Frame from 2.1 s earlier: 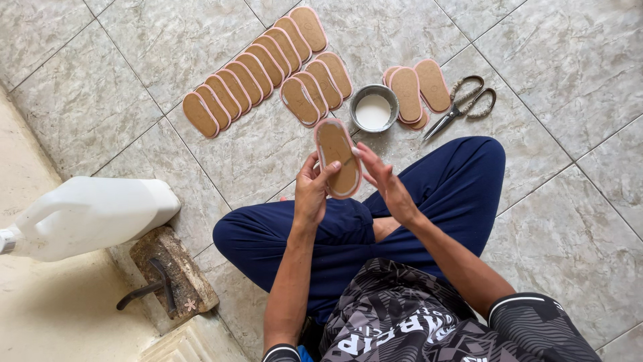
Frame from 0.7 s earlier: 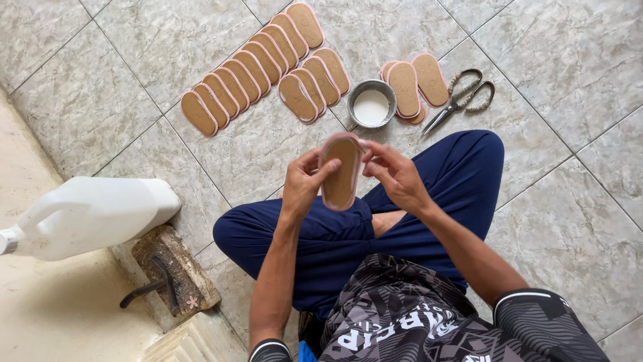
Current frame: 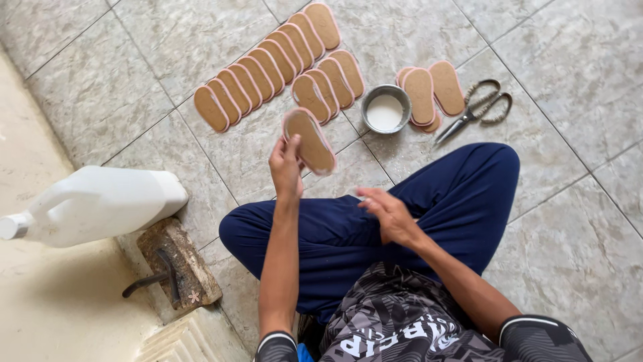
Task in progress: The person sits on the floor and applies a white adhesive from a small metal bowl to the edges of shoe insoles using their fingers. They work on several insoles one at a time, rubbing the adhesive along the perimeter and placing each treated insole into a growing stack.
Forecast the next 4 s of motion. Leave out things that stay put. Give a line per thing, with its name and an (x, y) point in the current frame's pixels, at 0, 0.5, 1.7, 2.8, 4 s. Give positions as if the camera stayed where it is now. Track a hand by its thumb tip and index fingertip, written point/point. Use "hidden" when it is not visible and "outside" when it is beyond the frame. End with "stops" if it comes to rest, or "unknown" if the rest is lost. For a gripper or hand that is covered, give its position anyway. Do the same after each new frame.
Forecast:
brown insole with pink edge: (309, 142) (298, 111) stops
brown insole with pink edge: (419, 96) (419, 96) (419, 90) (336, 166) (353, 162)
left hand: (296, 134)/(298, 130) (291, 96)/(280, 92) (328, 146)/(341, 148) (336, 170)/(338, 165) (346, 165)/(351, 152)
right hand: (367, 201)/(357, 188) (409, 148)/(405, 135) (413, 108)/(454, 68) (380, 136)/(389, 116) (398, 200)/(367, 172)

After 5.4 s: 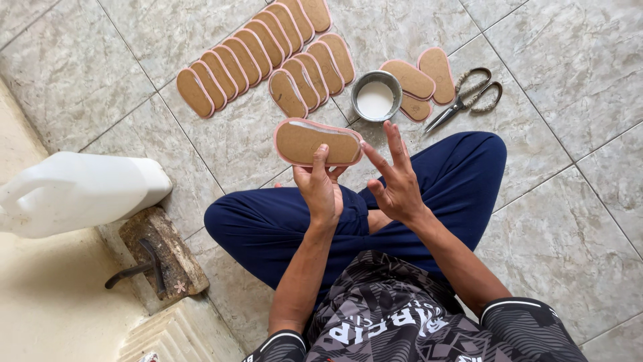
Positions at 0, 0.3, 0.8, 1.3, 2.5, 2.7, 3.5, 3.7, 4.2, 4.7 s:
brown insole with pink edge: (318, 144) (316, 143) (298, 162) (333, 162) (338, 159) (334, 149) (329, 144) (321, 142) (315, 144) (336, 147)
left hand: (322, 148)/(319, 137) (322, 147)/(310, 135) (297, 169)/(288, 157) (329, 169)/(329, 150) (335, 165)/(330, 145) (330, 155)/(324, 137) (329, 148)/(318, 136) (322, 146)/(312, 130) (318, 144)/(304, 130) (331, 154)/(315, 135)
right hand: (368, 184)/(362, 147) (364, 173)/(365, 140) (359, 116)/(373, 96) (387, 126)/(386, 125) (381, 172)/(357, 140) (374, 200)/(349, 168) (368, 176)/(351, 148) (363, 189)/(350, 160) (361, 182)/(351, 152) (362, 147)/(377, 104)

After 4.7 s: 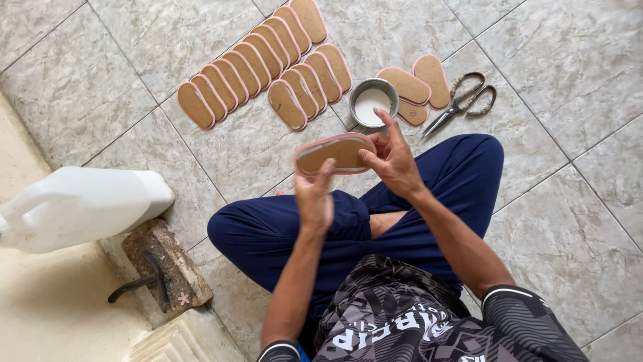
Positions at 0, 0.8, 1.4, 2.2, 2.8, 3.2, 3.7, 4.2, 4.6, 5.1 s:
brown insole with pink edge: (336, 154) (335, 179) (337, 186) (338, 179) (322, 148) (320, 142) (307, 156) (323, 160) (338, 161) (333, 145)
left hand: (331, 161)/(315, 143) (339, 173)/(340, 154) (341, 180)/(341, 160) (341, 173)/(340, 155) (317, 141)/(314, 128) (316, 142)/(307, 129) (302, 151)/(297, 140) (321, 160)/(317, 144) (338, 161)/(335, 143) (331, 148)/(323, 130)
right hand: (361, 154)/(375, 111) (368, 185)/(360, 161) (377, 176)/(364, 154) (367, 188)/(356, 160) (367, 206)/(356, 176) (344, 208)/(339, 175) (364, 129)/(380, 106) (371, 137)/(383, 118) (408, 141)/(374, 126) (385, 176)/(359, 153)

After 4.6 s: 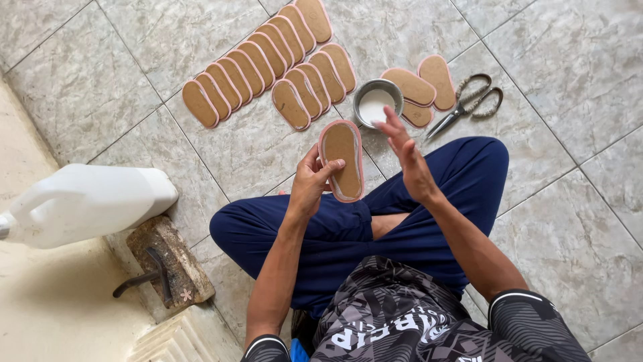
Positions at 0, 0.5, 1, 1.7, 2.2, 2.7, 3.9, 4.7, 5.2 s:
brown insole with pink edge: (342, 161) (336, 146) (326, 152) (308, 166) (339, 170) (339, 155) (346, 179) (335, 181) (337, 169)
left hand: (341, 162)/(339, 144) (334, 148)/(326, 130) (325, 156)/(323, 147) (309, 175)/(299, 160) (339, 177)/(337, 159) (339, 161)/(334, 148) (344, 184)/(336, 148) (337, 177)/(336, 166) (333, 158)/(332, 153)
right hand: (412, 142)/(377, 127) (388, 178)/(362, 154) (388, 158)/(368, 141) (362, 123)/(376, 103) (411, 140)/(367, 131) (394, 159)/(363, 140) (366, 171)/(356, 144) (376, 173)/(357, 155) (376, 174)/(360, 154)

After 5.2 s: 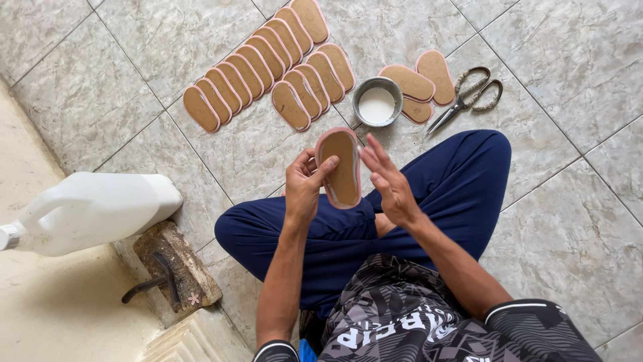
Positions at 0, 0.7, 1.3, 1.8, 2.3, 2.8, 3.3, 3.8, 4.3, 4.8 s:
brown insole with pink edge: (339, 168) (333, 151) (320, 141) (315, 142) (327, 153) (334, 146) (324, 144) (272, 116) (280, 115) (280, 115)
left hand: (334, 158)/(333, 152) (324, 142)/(320, 134) (315, 145)/(296, 136) (313, 145)/(298, 132) (320, 158)/(314, 148) (322, 160)/(315, 154) (318, 157)/(310, 152) (272, 94)/(268, 93) (256, 94)/(253, 88) (326, 156)/(323, 161)
right hand: (377, 172)/(361, 152) (375, 184)/(356, 158) (356, 198)/(355, 157) (361, 188)/(367, 144) (374, 163)/(363, 128) (383, 157)/(376, 116) (354, 195)/(341, 168) (419, 137)/(421, 119) (441, 102)/(462, 82) (407, 93)/(435, 43)

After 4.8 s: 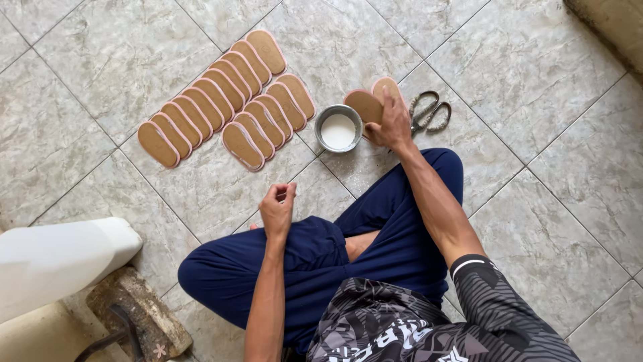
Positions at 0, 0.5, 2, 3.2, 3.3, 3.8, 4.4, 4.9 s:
brown insole with pink edge: (368, 107) (307, 176) (312, 185) (288, 179) (298, 179) (325, 177) (298, 212) (308, 215)
left hand: (293, 182)/(291, 187) (309, 170)/(310, 167) (309, 183)/(312, 168) (289, 177)/(283, 167) (299, 180)/(294, 170) (287, 191)/(235, 171) (301, 206)/(299, 194) (313, 206)/(316, 185)
right hand: (366, 116)/(387, 70) (331, 161)/(349, 121) (359, 226)/(331, 194) (330, 211)/(332, 170) (326, 189)/(348, 149) (344, 176)/(367, 134) (329, 148)/(338, 132) (379, 177)/(339, 167)

